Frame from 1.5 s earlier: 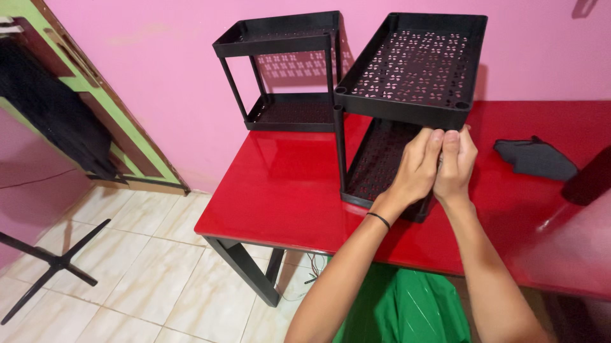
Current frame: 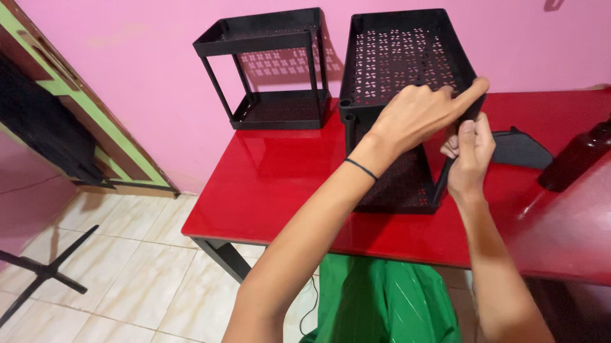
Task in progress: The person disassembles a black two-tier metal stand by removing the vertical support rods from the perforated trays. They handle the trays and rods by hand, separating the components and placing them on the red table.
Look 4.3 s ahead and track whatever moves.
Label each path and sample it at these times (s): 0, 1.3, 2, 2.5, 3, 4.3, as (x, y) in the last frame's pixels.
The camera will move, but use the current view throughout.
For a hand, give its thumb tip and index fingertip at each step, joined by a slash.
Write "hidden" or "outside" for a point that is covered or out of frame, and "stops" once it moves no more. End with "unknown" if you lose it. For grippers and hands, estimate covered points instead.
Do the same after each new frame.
black tray with four upright rods: (399, 176) (399, 175) (396, 176) (392, 173) (388, 173) (383, 167)
left hand: (454, 107)/(481, 73) (436, 110)/(469, 74) (456, 123)/(501, 81) (445, 116)/(489, 89) (446, 126)/(487, 92) (356, 117)/(355, 107)
right hand: (469, 119)/(460, 123) (462, 118)/(455, 126) (456, 121)/(455, 117) (454, 120)/(454, 110) (446, 122)/(452, 107) (468, 123)/(459, 122)

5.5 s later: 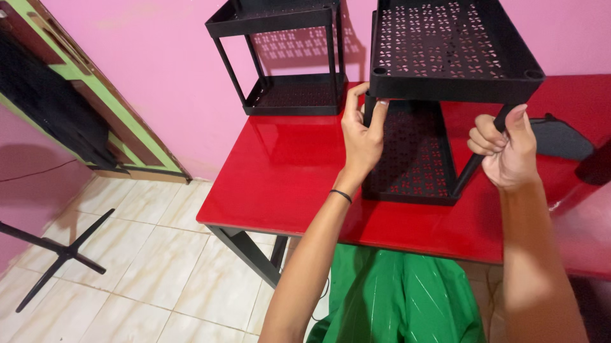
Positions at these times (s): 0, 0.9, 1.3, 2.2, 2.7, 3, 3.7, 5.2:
black perforated tray: (447, 46) (448, 44) (453, 41) (445, 40) (447, 34) (438, 37) (442, 31) (420, 38)
black tray with four upright rods: (412, 154) (415, 153) (415, 152) (381, 152) (384, 142) (379, 145) (370, 145) (401, 169)
left hand: (385, 98)/(379, 89) (387, 95)/(388, 92) (383, 92)/(381, 94) (415, 115)/(414, 96) (439, 106)/(449, 87) (433, 110)/(438, 90) (420, 104)/(382, 80) (439, 104)/(449, 67)
right hand: (529, 105)/(507, 133) (530, 103)/(506, 131) (524, 109)/(497, 127) (452, 120)/(441, 110) (476, 112)/(448, 109) (465, 110)/(442, 104) (463, 104)/(435, 106) (482, 100)/(472, 87)

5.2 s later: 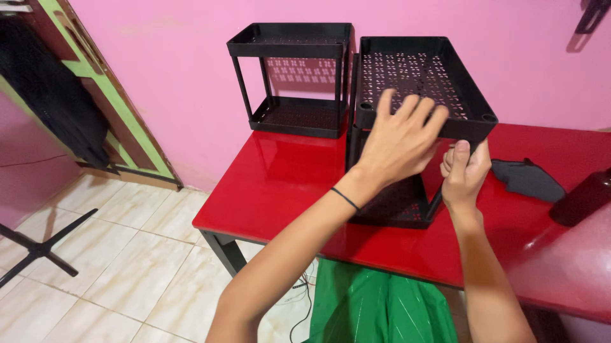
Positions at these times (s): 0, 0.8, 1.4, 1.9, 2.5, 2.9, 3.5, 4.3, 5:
black perforated tray: (418, 83) (420, 85) (420, 85) (416, 83) (419, 85) (418, 85) (421, 84) (481, 74) (369, 75)
black tray with four upright rods: (393, 193) (399, 196) (401, 199) (393, 176) (394, 175) (398, 183) (396, 191) (389, 188) (405, 172)
left hand: (431, 139)/(441, 110) (459, 140)/(503, 105) (470, 144)/(501, 108) (486, 132)/(495, 114) (484, 132)/(491, 114) (475, 136)/(490, 111) (470, 129)/(495, 96) (485, 128)/(529, 90) (375, 121)/(386, 108)
right hand: (466, 140)/(459, 129) (468, 143)/(468, 146) (469, 142)/(466, 129) (470, 142)/(471, 130) (474, 141)/(473, 128) (471, 140)/(466, 137) (474, 138)/(462, 140) (461, 134)/(459, 131) (464, 128)/(459, 136)

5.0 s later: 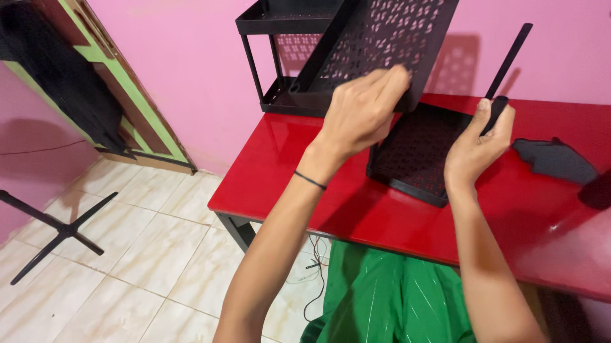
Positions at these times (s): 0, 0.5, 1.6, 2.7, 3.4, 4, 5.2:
black perforated tray: (382, 43) (383, 72) (401, 166) (352, 198) (340, 188) (341, 188) (359, 187)
black tray with four upright rods: (420, 151) (420, 154) (437, 118) (420, 129) (430, 127) (434, 125) (466, 116)
left hand: (388, 95)/(401, 80) (383, 148)/(381, 147) (342, 255)/(332, 254) (310, 256)/(304, 258) (294, 232)/(292, 218) (308, 233)/(289, 233) (318, 228)/(299, 224)
right hand: (489, 101)/(482, 110) (475, 91)/(473, 97) (469, 83)/(468, 81) (459, 87)/(463, 83) (429, 157)/(437, 152) (424, 171)/(435, 164) (436, 164)/(448, 152)

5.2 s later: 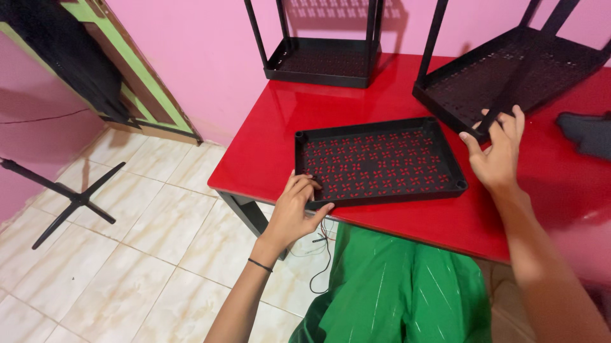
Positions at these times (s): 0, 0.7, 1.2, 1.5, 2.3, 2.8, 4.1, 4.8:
black perforated tray: (377, 163) (395, 158) (417, 150) (420, 129) (456, 80) (466, 70) (470, 66) (470, 66)
black tray with four upright rods: (506, 81) (514, 77) (525, 70) (529, 84) (520, 137) (513, 138) (502, 141) (465, 153)
left hand: (330, 207)/(309, 203) (342, 203)/(326, 190) (365, 191)/(355, 171) (392, 165)/(381, 148) (416, 109)/(403, 96) (418, 97)/(408, 78) (401, 90)/(396, 82) (383, 118)/(366, 112)
right hand: (464, 137)/(479, 124) (468, 135)/(481, 131) (483, 133)/(497, 127) (493, 161)/(509, 156) (473, 205)/(487, 201) (460, 206)/(474, 206) (454, 207)/(467, 200) (439, 213)/(452, 190)

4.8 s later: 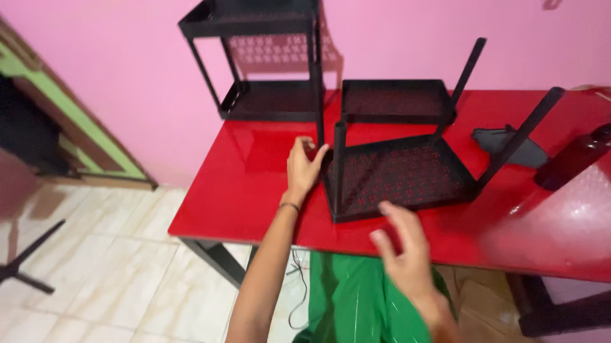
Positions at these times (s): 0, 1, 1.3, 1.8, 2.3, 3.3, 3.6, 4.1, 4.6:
black tray with four upright rods: (399, 176) (342, 169) (341, 168) (340, 171) stops
left hand: (327, 147)/(312, 141) (402, 214)/(396, 200) (401, 210)/(395, 205) (406, 215)/(390, 213) (409, 216)/(404, 200) (410, 218)/(397, 209) (411, 216)/(399, 206) stops
right hand: (380, 233)/(389, 211) (412, 195)/(413, 179) (412, 197)/(415, 180) (434, 172)/(414, 183) (411, 166)/(414, 188) (410, 170)/(421, 192) (411, 169)/(414, 188) (405, 168)/(412, 195) (407, 177)/(415, 193)

